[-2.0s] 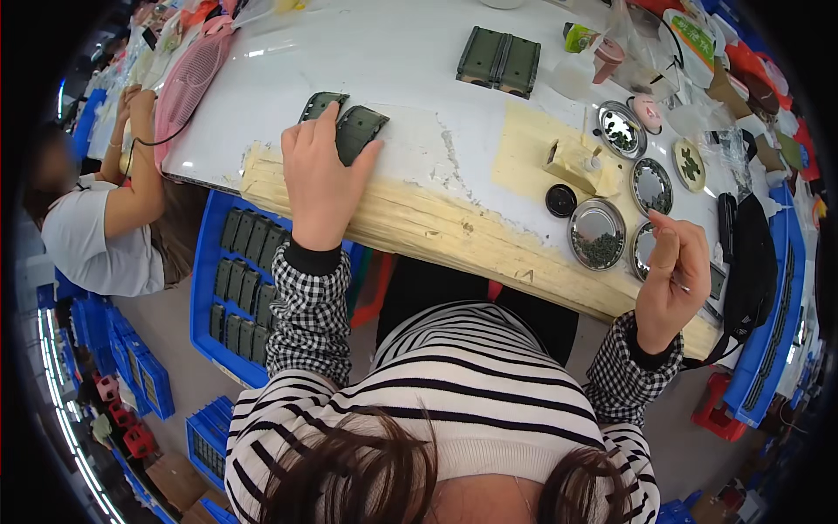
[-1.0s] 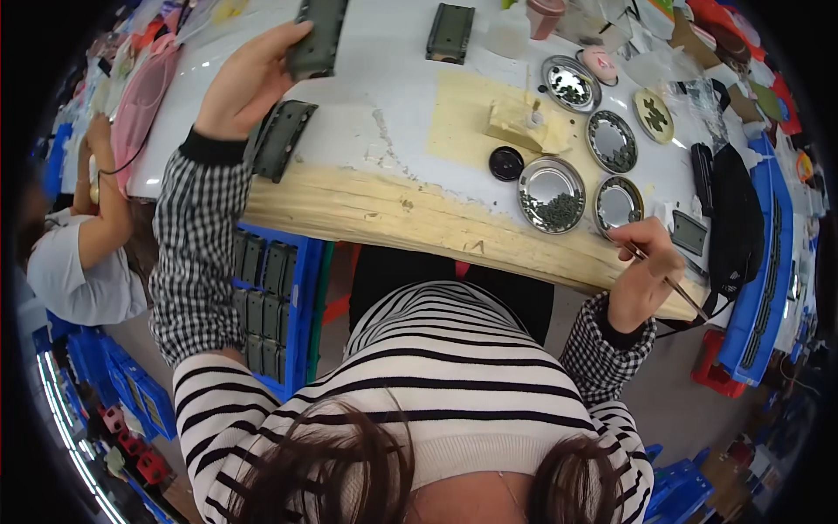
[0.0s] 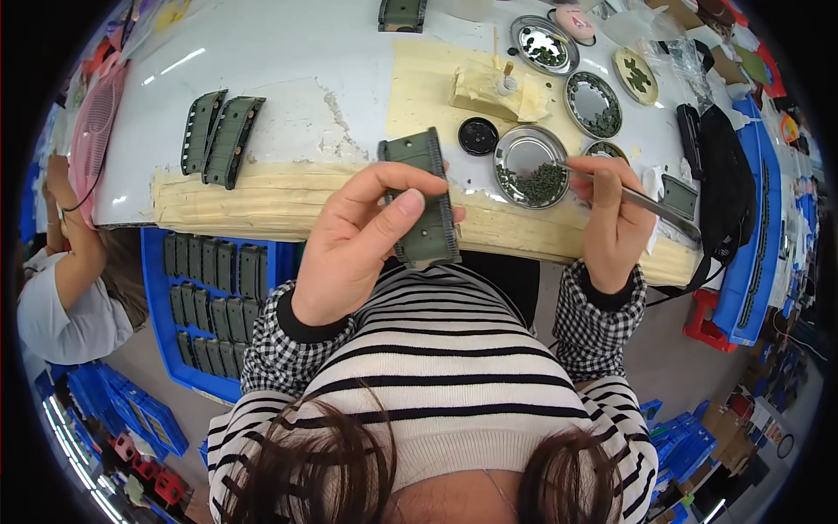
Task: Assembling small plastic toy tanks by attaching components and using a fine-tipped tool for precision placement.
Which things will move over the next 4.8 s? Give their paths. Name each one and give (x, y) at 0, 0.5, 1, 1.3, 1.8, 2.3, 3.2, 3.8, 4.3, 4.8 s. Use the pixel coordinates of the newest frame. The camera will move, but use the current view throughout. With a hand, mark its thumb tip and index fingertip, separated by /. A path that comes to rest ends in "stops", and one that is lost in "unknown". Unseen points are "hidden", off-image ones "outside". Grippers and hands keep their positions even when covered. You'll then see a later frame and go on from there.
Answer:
green toy tank hull: (419, 199) (461, 227) (463, 231) (463, 230) (460, 225) (395, 190) (395, 178) (394, 180) (389, 178) (384, 175)
metal tweezers: (634, 198) (561, 234) (561, 220) (559, 214) (563, 217) (562, 154) (563, 233) (555, 231) (556, 234) (558, 212)
left hand: (410, 197)/(437, 175) (434, 181)/(457, 220) (436, 180)/(455, 225) (435, 177)/(457, 220) (434, 179)/(461, 218) (410, 204)/(408, 133) (390, 165)/(410, 137) (391, 165)/(410, 141) (392, 167)/(406, 138) (396, 166)/(398, 135)
right hand: (596, 165)/(575, 163) (505, 222)/(484, 207) (515, 211)/(484, 201) (518, 204)/(483, 201) (517, 201)/(487, 199) (519, 133)/(505, 134) (529, 208)/(487, 197) (511, 210)/(476, 198) (503, 215)/(477, 201) (485, 194)/(470, 190)

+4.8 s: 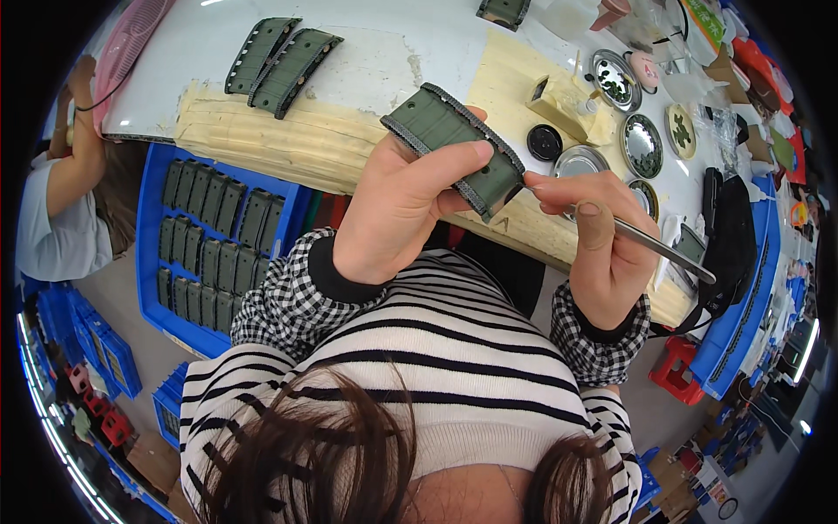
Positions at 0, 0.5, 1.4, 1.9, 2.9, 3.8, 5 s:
green toy tank hull: (456, 149) (454, 150) (464, 154) (464, 153) (464, 164) (474, 164) (477, 167)
metal tweezers: (622, 229) (621, 224) (618, 236) (611, 240) (592, 279) (602, 283) (609, 286)
left hand: (478, 144)/(475, 116) (478, 142)/(480, 118) (476, 135)/(489, 122) (476, 138)/(490, 125) (467, 144)/(491, 132) (472, 142)/(498, 127) (476, 146)/(503, 130)
right hand: (565, 195)/(546, 188) (557, 191)/(545, 184) (585, 202)/(551, 183) (578, 208)/(548, 192) (522, 269)/(532, 226) (524, 289)/(546, 217) (562, 297)/(553, 224)

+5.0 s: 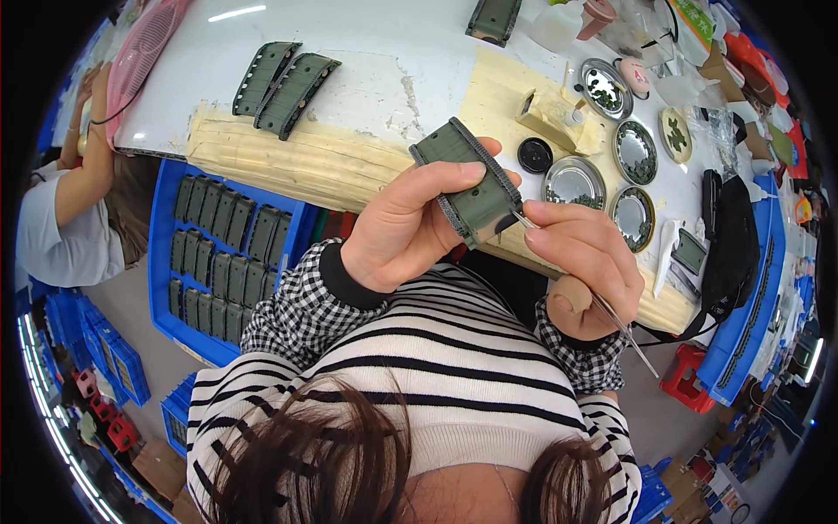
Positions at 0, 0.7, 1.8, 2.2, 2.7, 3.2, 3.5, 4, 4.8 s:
green toy tank hull: (466, 182) (464, 186) (476, 193) (514, 243) (504, 224) (505, 226) (504, 226) (507, 224) (468, 167)
metal tweezers: (591, 291) (582, 294) (632, 231) (608, 224) (556, 311) (556, 310) (555, 310) (579, 278) (603, 189)
left hand: (463, 163)/(492, 146) (463, 169)/(492, 150) (473, 177)/(492, 178) (501, 183)/(526, 227) (494, 178)/(512, 207) (496, 182)/(511, 211) (497, 180)/(514, 210) (496, 185)/(521, 202) (463, 165)/(474, 124)
right hand: (543, 303)/(535, 233) (511, 293)/(523, 236) (595, 204)/(578, 199) (586, 208)/(537, 211) (518, 271)/(513, 233) (516, 264)/(512, 229) (493, 293)/(510, 229) (535, 255)/(535, 223) (568, 163)/(554, 159)

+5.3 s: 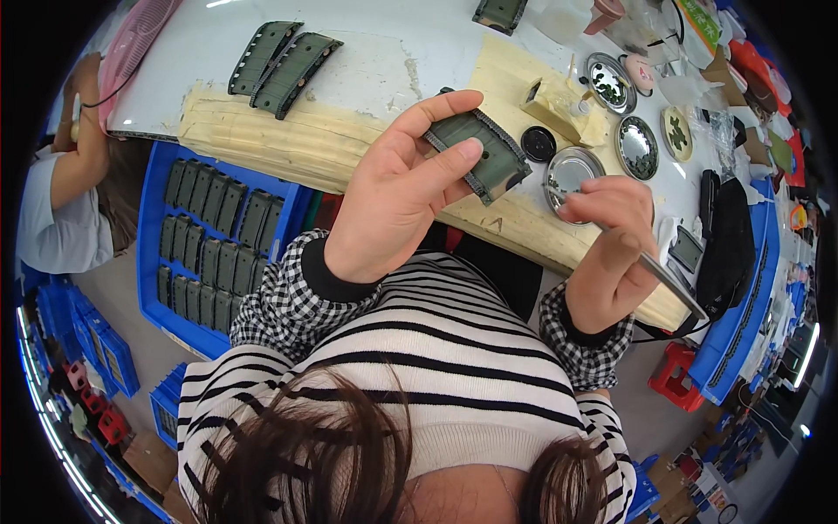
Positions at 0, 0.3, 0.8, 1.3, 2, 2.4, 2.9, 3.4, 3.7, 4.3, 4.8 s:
green toy tank hull: (475, 148) (484, 151) (485, 151) (480, 148) (486, 149) (484, 148) (492, 157) (487, 212) (508, 190) (511, 190) (484, 231)
metal tweezers: (635, 253) (596, 256) (593, 252) (583, 261) (586, 271) (584, 272) (600, 279) (549, 230) (564, 225) (564, 224) (608, 242)
left hand: (469, 139)/(479, 101) (476, 138)/(485, 100) (485, 141)/(487, 105) (485, 141)/(483, 101) (478, 140)/(486, 98) (476, 141)/(485, 99) (480, 142)/(492, 104) (462, 142)/(510, 179) (460, 146)/(493, 206) (474, 162)/(496, 208) (460, 248)/(515, 163)
right hand: (614, 217)/(573, 194) (554, 224)/(530, 207) (553, 222)/(529, 203) (533, 229)/(527, 204) (531, 240)/(527, 209) (530, 231)/(527, 207) (544, 246)/(543, 213) (509, 213)/(520, 173) (520, 199)/(534, 169) (520, 202)/(531, 174) (602, 229)/(596, 163)

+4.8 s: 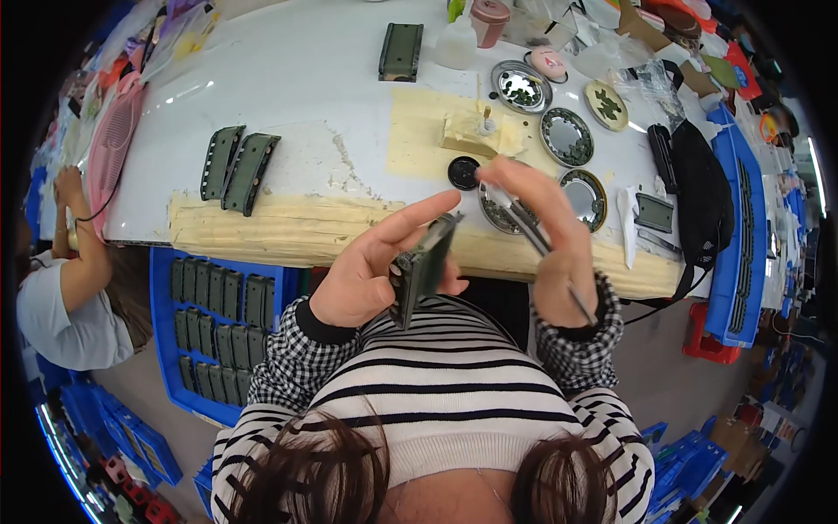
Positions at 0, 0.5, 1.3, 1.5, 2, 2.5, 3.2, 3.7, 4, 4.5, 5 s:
green toy tank hull: (423, 269) (414, 235) (411, 231) (422, 234) (424, 239) stops
metal tweezers: (537, 241) (596, 146) (612, 171) (546, 223) (515, 238) (499, 278) (515, 288) (606, 220) (608, 208) (591, 199) (542, 295)
left hand: (394, 290)/(443, 198) (427, 241)/(423, 204) (416, 242)/(413, 199) (427, 246)/(424, 203) (430, 260)/(424, 221) (432, 255)/(421, 216) (434, 256)/(425, 220) (432, 253)/(430, 219) (431, 256)/(430, 225) (428, 255)/(427, 218) (426, 235)/(440, 210)
right hand: (525, 232)/(504, 174) (577, 144)/(584, 144) (578, 158)/(573, 145) (490, 212)/(482, 196) (465, 206)/(454, 189) (464, 224)/(440, 199) (474, 235)/(467, 203) (586, 219)/(588, 210) (594, 204)/(594, 191) (584, 197)/(591, 187) (501, 233)/(490, 216)

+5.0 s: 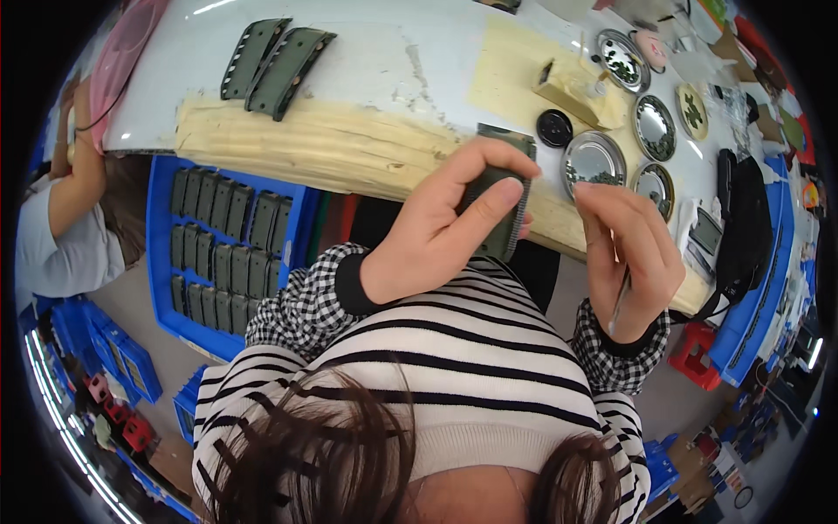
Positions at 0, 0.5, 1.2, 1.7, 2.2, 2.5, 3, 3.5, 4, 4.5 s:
green toy tank hull: (499, 191) (503, 182) (508, 185) (514, 184) (513, 175) (492, 169) (491, 207) (491, 215) (494, 190) (506, 175)
metal tweezers: (621, 291) (581, 275) (571, 243) (559, 261) (598, 246) (662, 135) (701, 233) (684, 208) (700, 178) (694, 219)
thin glue applicator stick: (602, 79) (602, 79) (602, 79) (602, 79) (602, 79) (602, 79) (630, 134) (596, 136) (644, 100) (627, 126)
left hand: (512, 188)/(530, 163) (519, 184)/(520, 197) (497, 201)/(521, 115) (499, 203)/(531, 117) (501, 195)/(520, 108) (491, 145)/(506, 109) (488, 148)/(545, 141) (487, 151)/(543, 147) (479, 132)/(526, 118) (510, 187)/(533, 125)
right hand: (590, 209)/(592, 190) (543, 197)/(539, 171) (538, 161)/(551, 142) (542, 179)/(543, 149) (565, 170)/(580, 132) (636, 99)/(639, 85) (648, 131)/(645, 121) (636, 131)/(620, 118) (670, 105)/(663, 104) (663, 136)/(651, 122)

